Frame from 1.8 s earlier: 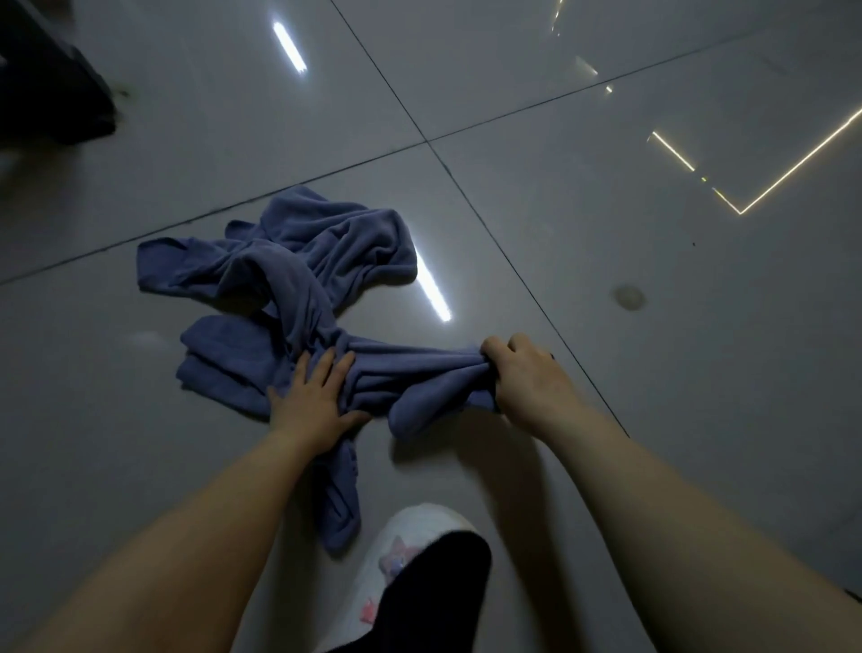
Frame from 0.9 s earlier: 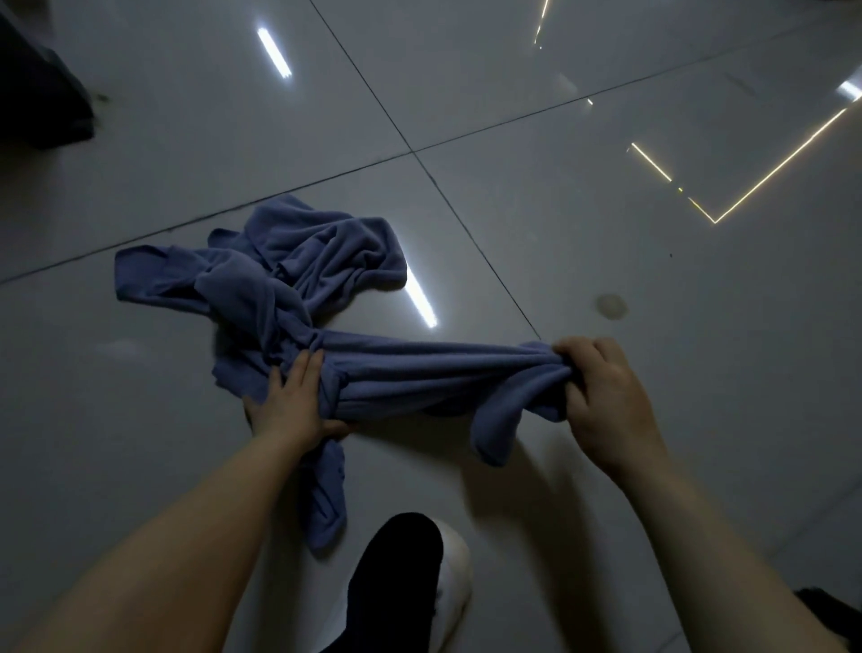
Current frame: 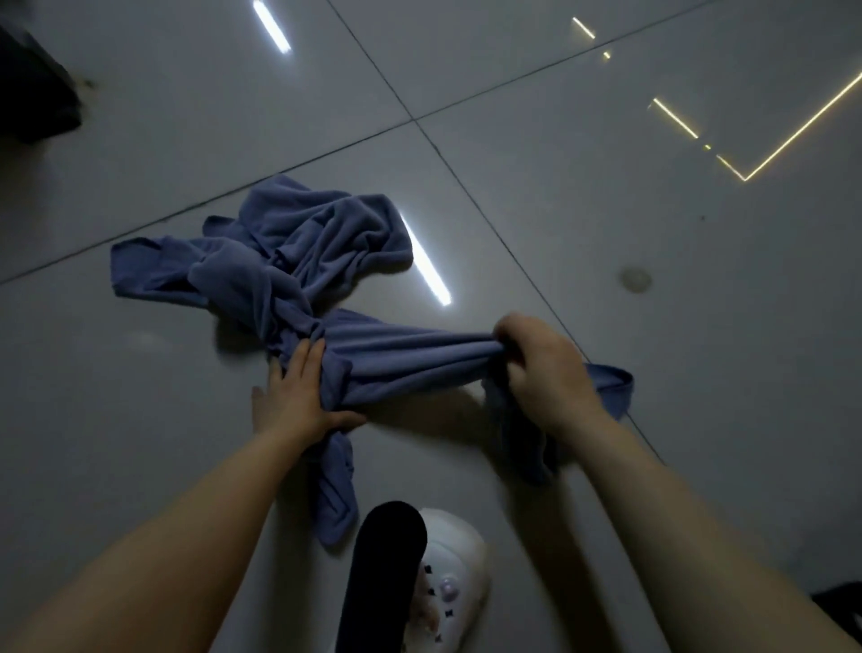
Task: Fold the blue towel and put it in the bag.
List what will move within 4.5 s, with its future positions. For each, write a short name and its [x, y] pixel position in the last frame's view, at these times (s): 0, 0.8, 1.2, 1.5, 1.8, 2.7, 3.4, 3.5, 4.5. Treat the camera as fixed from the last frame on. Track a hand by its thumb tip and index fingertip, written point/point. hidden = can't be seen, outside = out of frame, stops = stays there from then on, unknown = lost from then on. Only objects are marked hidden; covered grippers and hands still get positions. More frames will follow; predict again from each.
blue Yoga Fitness towel: [461, 361] [508, 374] [538, 373] [557, 364] [552, 366] [540, 389] [539, 394] [536, 399] [652, 456]
left hand: [363, 416]/[316, 334] [462, 421]/[464, 383] [452, 352]/[454, 345] [564, 448]/[582, 402] [539, 420]/[560, 399] [406, 330]/[381, 308] [449, 445]/[459, 446] [444, 440]/[455, 437] [529, 375]/[530, 370]
right hand: [499, 354]/[494, 348] [557, 419]/[562, 378] [609, 387]/[636, 358] [664, 392]/[670, 369] [620, 449]/[610, 434] [633, 377]/[637, 354] [573, 436]/[568, 438] [579, 404]/[585, 414] [782, 422]/[775, 420]

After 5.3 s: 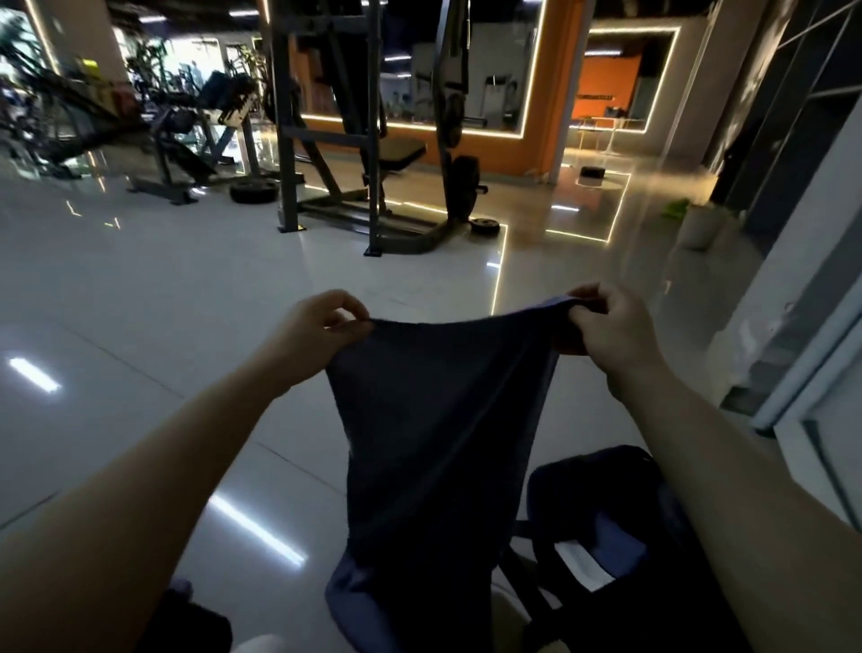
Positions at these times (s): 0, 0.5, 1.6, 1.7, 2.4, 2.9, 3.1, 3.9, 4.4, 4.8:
blue Yoga Fitness towel: [434, 478] [445, 488] [453, 455] [453, 456] [452, 458] [449, 461] [447, 459] [406, 452] [356, 475] [385, 439]
left hand: [370, 322]/[368, 322] [348, 327]/[343, 331] [346, 295]/[342, 297] [351, 297]/[346, 296] [356, 306]/[355, 292] [336, 308]/[340, 303] [329, 307]/[332, 302] [209, 204]/[193, 198] outside [247, 219]/[241, 220]
right hand: [570, 307]/[563, 298] [567, 331]/[562, 334] [592, 292]/[591, 296] [594, 302]/[592, 302] [597, 313]/[589, 315] [589, 312]/[578, 316] [582, 313]/[572, 318] [619, 182]/[606, 189] [778, 12]/[782, 16] [534, 246]/[531, 255]

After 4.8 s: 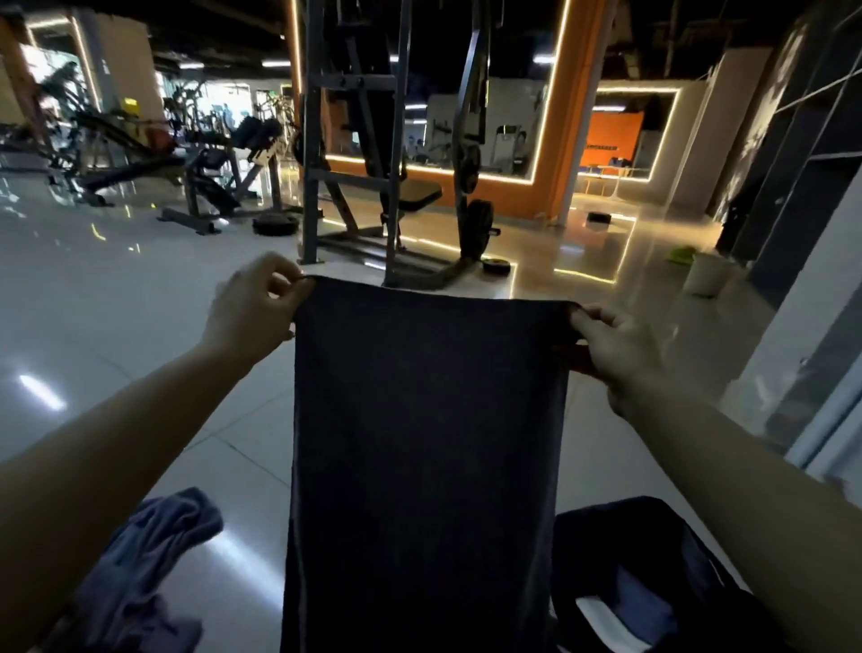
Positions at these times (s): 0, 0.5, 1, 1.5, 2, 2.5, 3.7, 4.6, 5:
blue Yoga Fitness towel: [426, 485] [401, 503] [401, 547] [404, 569] [404, 571] [403, 570] [404, 582] [405, 524] [408, 536]
left hand: [311, 275]/[305, 275] [336, 360]/[334, 363] [342, 505]/[337, 504] [320, 624]/[315, 612] [340, 646]/[341, 631] [331, 643]/[337, 629] outside [351, 548]/[346, 549] [329, 635]/[335, 631]
right hand: [567, 308]/[563, 316] [495, 373]/[491, 376] [479, 517]/[478, 516] [465, 600]/[462, 590] outside/[444, 642] [449, 641]/[448, 630] outside [488, 541]/[480, 538] [481, 616]/[481, 613]

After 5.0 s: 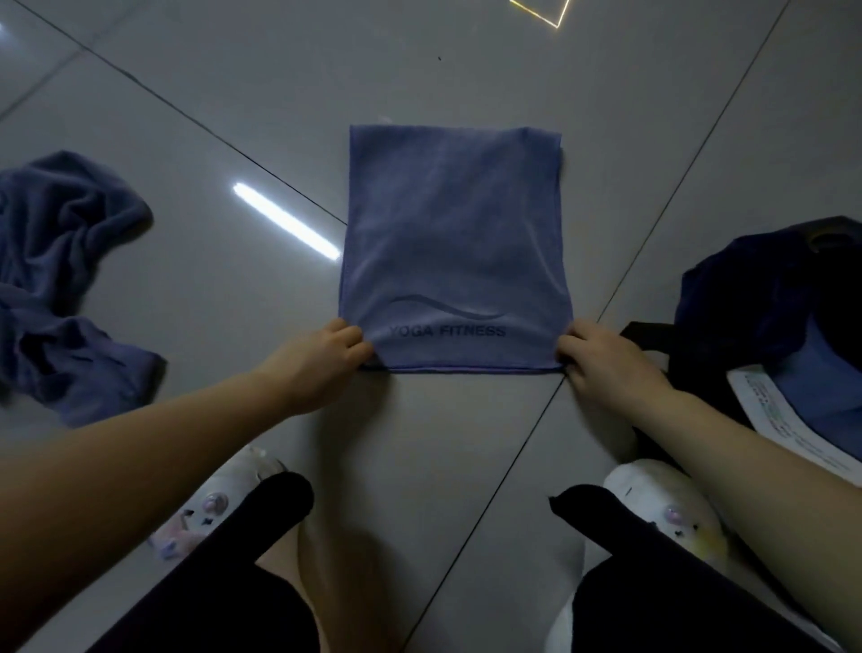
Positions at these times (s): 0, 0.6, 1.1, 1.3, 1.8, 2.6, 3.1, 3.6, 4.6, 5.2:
left hand: [343, 369]/[351, 366] [335, 321]/[332, 315] [322, 386]/[339, 372] [324, 387]/[343, 372] [336, 364]/[353, 355] [340, 323]/[346, 313] [336, 331]/[326, 323] [330, 329]/[331, 309] unknown
right hand: [560, 361]/[560, 357] [595, 293]/[596, 293] [570, 390]/[564, 375] [580, 391]/[575, 375] [558, 350]/[562, 352] [549, 333]/[551, 332] [548, 330]/[562, 336] [552, 326]/[565, 331] unknown

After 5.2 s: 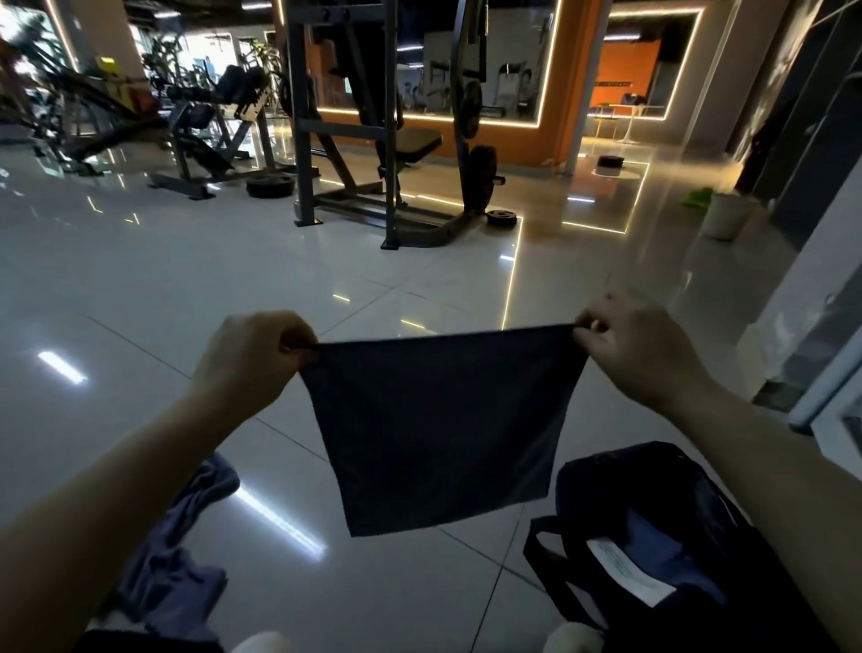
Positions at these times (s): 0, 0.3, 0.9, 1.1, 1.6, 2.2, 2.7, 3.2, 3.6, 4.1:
blue Yoga Fitness towel: [444, 424] [447, 415] [450, 448] [449, 475] [435, 554] [413, 493] [409, 510] [415, 515] [415, 514] [416, 522]
left hand: [309, 350]/[311, 344] [304, 348]/[305, 343] [305, 379]/[309, 372] [304, 390]/[307, 385] [306, 480]/[308, 478] [343, 427]/[346, 428] [315, 539]/[334, 526] [330, 548]/[345, 540] [330, 565]/[344, 552] [325, 581]/[342, 564]
right hand: [571, 328]/[576, 333] [581, 322]/[585, 330] [576, 354]/[582, 358] [577, 374]/[580, 378] [569, 485]/[570, 478] [489, 444]/[496, 442] [478, 529]/[482, 531] [489, 524]/[491, 527] [498, 525]/[500, 531] [487, 546]/[490, 553]

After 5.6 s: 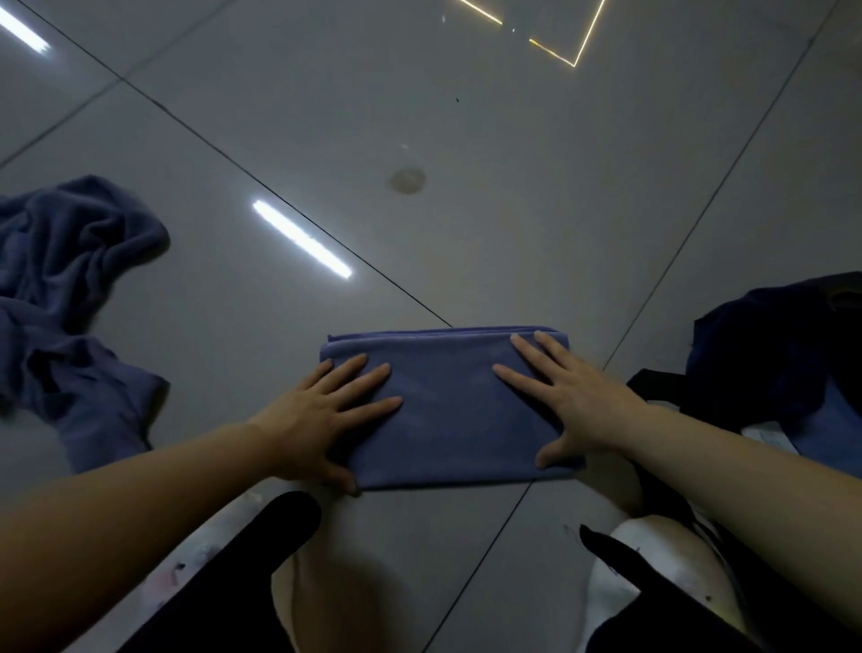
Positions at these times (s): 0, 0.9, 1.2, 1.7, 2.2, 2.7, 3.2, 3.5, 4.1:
blue Yoga Fitness towel: [447, 407] [447, 407] [446, 406] [447, 405] [446, 407] [417, 383] [460, 390] [473, 386] [472, 380]
left hand: [366, 481]/[400, 388] [370, 406]/[370, 351] [365, 404]/[367, 346] [357, 420]/[354, 353] [350, 422]/[347, 347] [339, 385]/[337, 295] [448, 388]/[460, 320] [453, 406]/[477, 344] [476, 420]/[482, 351]
right hand: [530, 462]/[500, 356] [450, 457]/[424, 357] [449, 457]/[423, 356] [448, 457]/[420, 355] [445, 484]/[423, 360] [410, 347]/[416, 324] [469, 373]/[474, 364] [497, 363]/[506, 354] [500, 373]/[523, 362]

